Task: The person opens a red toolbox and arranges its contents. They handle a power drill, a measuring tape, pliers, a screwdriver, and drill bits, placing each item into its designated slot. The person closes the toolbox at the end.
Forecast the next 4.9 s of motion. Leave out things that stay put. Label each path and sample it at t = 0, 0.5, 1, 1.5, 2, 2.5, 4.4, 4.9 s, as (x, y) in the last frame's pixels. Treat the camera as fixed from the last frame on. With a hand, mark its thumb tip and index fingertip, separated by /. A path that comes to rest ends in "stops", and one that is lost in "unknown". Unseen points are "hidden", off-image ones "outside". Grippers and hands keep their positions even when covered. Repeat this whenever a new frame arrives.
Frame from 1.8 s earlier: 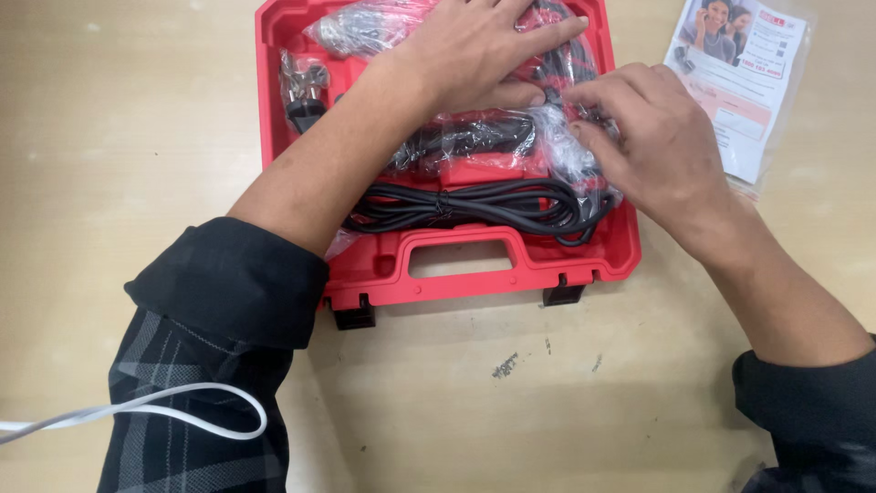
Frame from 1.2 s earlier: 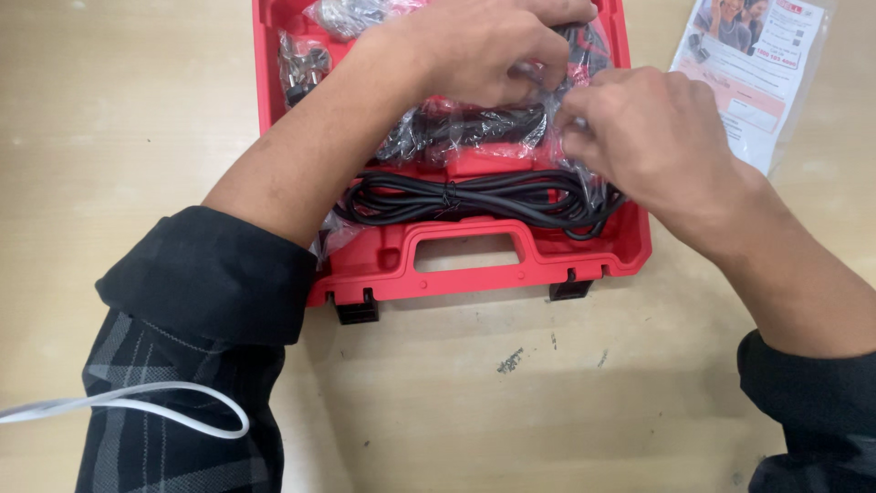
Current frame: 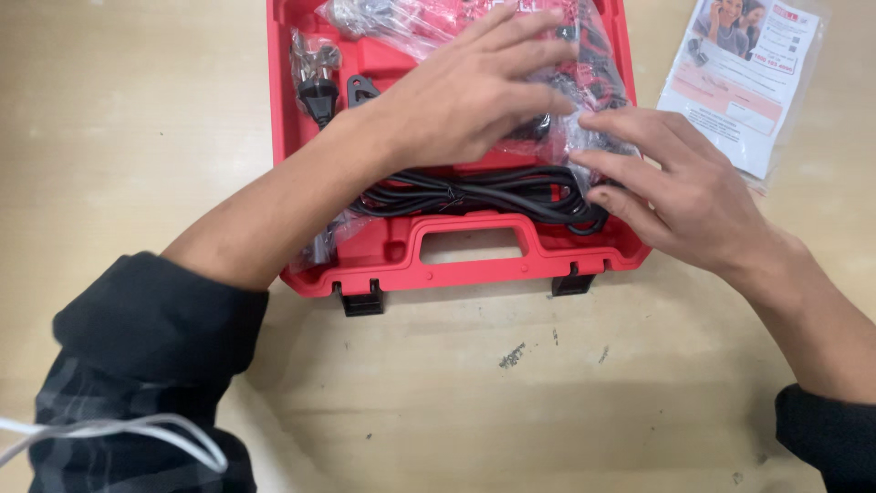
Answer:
plastic-wrapped red drill with black cord: (575, 48) (550, 52) (546, 53) (552, 58) (539, 52) (536, 50) (523, 60) (521, 46)
left hand: (523, 119)/(562, 105) (519, 225)/(552, 218) (521, 226)/(572, 190) (463, 213)/(504, 199) (547, 186)/(583, 143) (533, 238)/(560, 165) (366, 122)/(371, 69) unknown
right hand: (597, 198)/(584, 159) (621, 246)/(603, 245) (626, 265)/(596, 255) (627, 196)/(640, 146) (589, 218)/(579, 199) (585, 241)/(564, 221) (577, 241)/(528, 214) (560, 211)/(509, 191)

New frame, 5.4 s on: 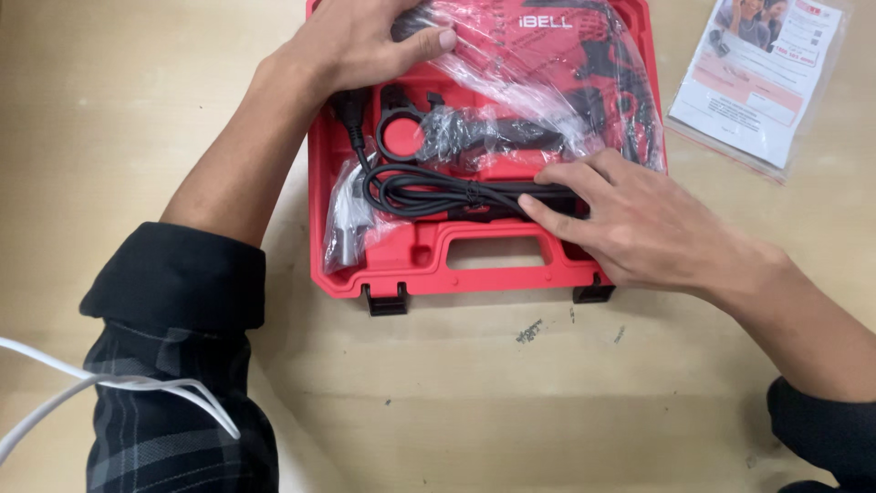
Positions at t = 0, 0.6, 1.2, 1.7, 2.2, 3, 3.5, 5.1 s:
red plastic toolbox: (483, 137) (484, 142) (483, 77) (485, 87) (483, 50) stops
plastic-wrapped red drill with black cord: (556, 55) (560, 80) (539, 115) stops
left hand: (446, 53)/(430, 14) (477, 250)/(514, 199) (481, 167)/(518, 117) (436, 5)/(414, 21) outside outside outside outside
right hand: (592, 234)/(528, 204) (577, 283)/(547, 244) (585, 274)/(560, 233) (580, 32)/(577, 24) outside outside outside outside

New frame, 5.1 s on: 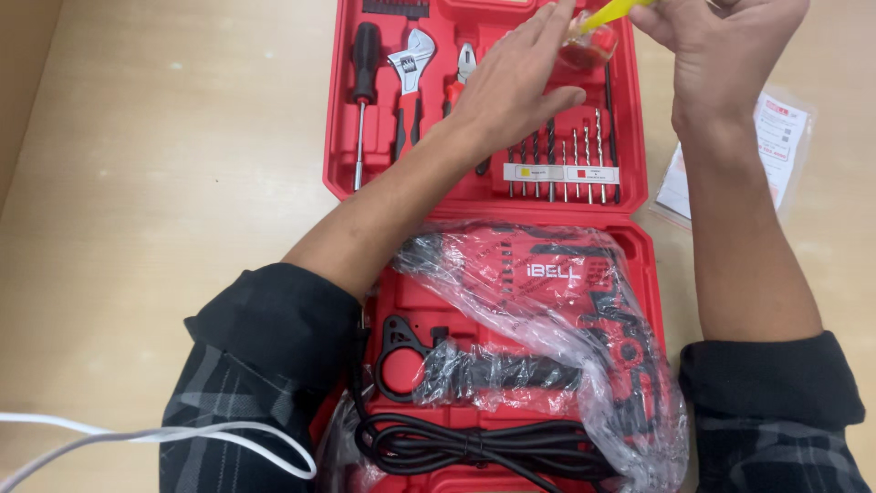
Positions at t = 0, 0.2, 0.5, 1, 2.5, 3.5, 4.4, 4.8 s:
clear and red measuring tape: (586, 45) (576, 59) (585, 62) hidden (532, 117) (485, 132) (418, 191) (429, 197)
left hand: (573, 97)/outside (569, 96)/(579, 8) (576, 80)/(584, 24) outside (500, 128)/(549, 76) (521, 174)/(513, 106) (445, 172)/(450, 183) (454, 179)/(457, 191)
right hand: outside outside (699, 13)/(694, 10) (684, 33)/(675, 21) (557, 137)/(559, 65) (616, 121)/(615, 118) outside outside

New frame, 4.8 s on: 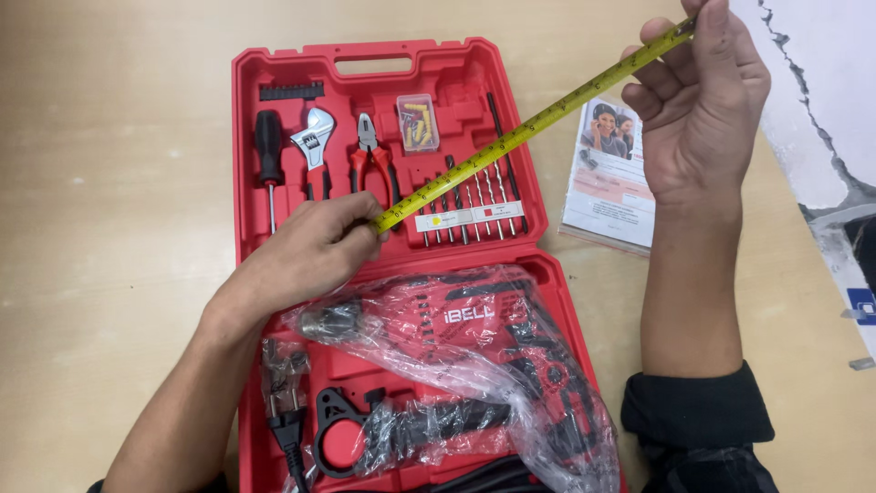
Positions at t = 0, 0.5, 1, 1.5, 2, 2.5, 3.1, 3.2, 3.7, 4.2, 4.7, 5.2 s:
clear and red measuring tape: (342, 253) (340, 264) (309, 257) (217, 256) (119, 263) (106, 258) (200, 258) (213, 254) (340, 244) (282, 238) (339, 240) (245, 239)
left hand: (365, 233)/(373, 241) (366, 238)/(372, 257) (341, 226)/(348, 247) (253, 227)/(259, 247) (148, 245)/(160, 232) (120, 249)/(141, 244) (237, 230)/(247, 242) (256, 221)/(272, 229) (371, 179)/(388, 222) (323, 211)/(333, 215) (368, 193)/(376, 225) (277, 164)/(297, 227)
right hand: (717, 10)/(683, 12) (713, 20)/outside (777, 8)/outside (826, 12)/(816, 1) outside outside (726, 20)/(723, 15) (659, 34)/(662, 23) (472, 150)/(472, 127) (687, 29)/(643, 15) (565, 85)/(537, 118) (713, 61)/(667, 92)

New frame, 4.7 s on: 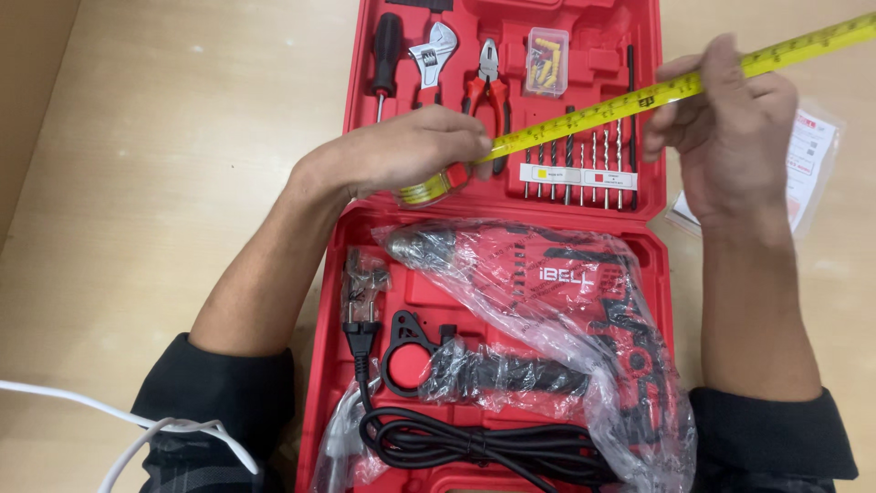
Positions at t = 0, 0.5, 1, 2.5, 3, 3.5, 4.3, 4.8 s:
clear and red measuring tape: (434, 182) (340, 161) (368, 161) (335, 146) (393, 157) (455, 201) (528, 126) (537, 137)
left hand: (482, 137)/(476, 175) (403, 86)/(395, 160) (426, 83)/(419, 150) (383, 67)/(389, 142) (430, 71)/(447, 137) (504, 122)/(522, 166) (505, 148)/(531, 91) (505, 145)/(540, 82)
right hand: (736, 55)/(680, 90) outside/(840, 88) outside/(816, 85) (852, 80)/(819, 86) (792, 50)/(755, 76) (544, 163)/(538, 155) (545, 158)/(548, 102) (538, 173)/(556, 135)

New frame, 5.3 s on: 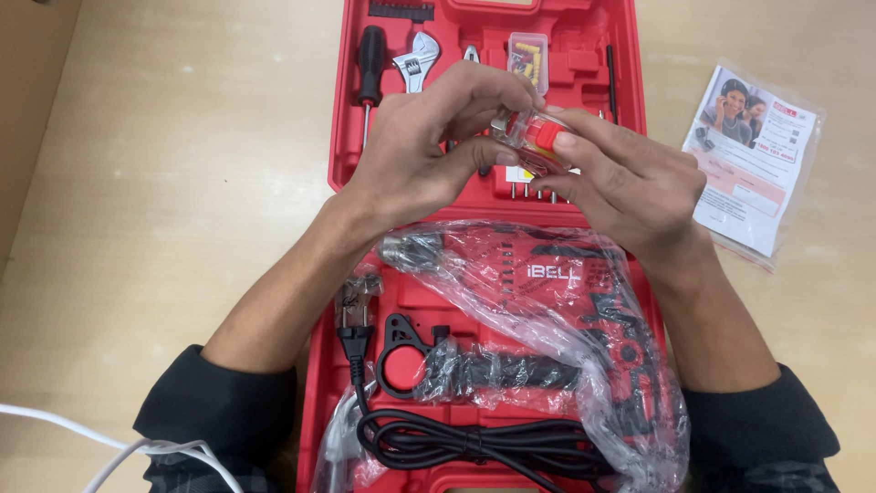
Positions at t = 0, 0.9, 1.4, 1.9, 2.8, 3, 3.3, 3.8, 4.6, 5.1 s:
clear and red measuring tape: (534, 140) (523, 128) (568, 104) (562, 93) (620, 28) (641, 27) (618, 10) (622, 16) outside outside
left hand: (507, 146)/(517, 102) (510, 117)/(507, 67) (547, 83)/(547, 51) (537, 65)/(539, 56) outside outside (611, 21)/outside outside outside outside
right hand: (537, 178)/(562, 135) (544, 149)/(553, 82) (583, 108)/(588, 58) (599, 88)/(583, 58) (649, 53)/(658, 6) (658, 48)/(657, 7) (649, 49)/(660, 11) (625, 47)/outside (650, 10)/(638, 8) (641, 14)/outside

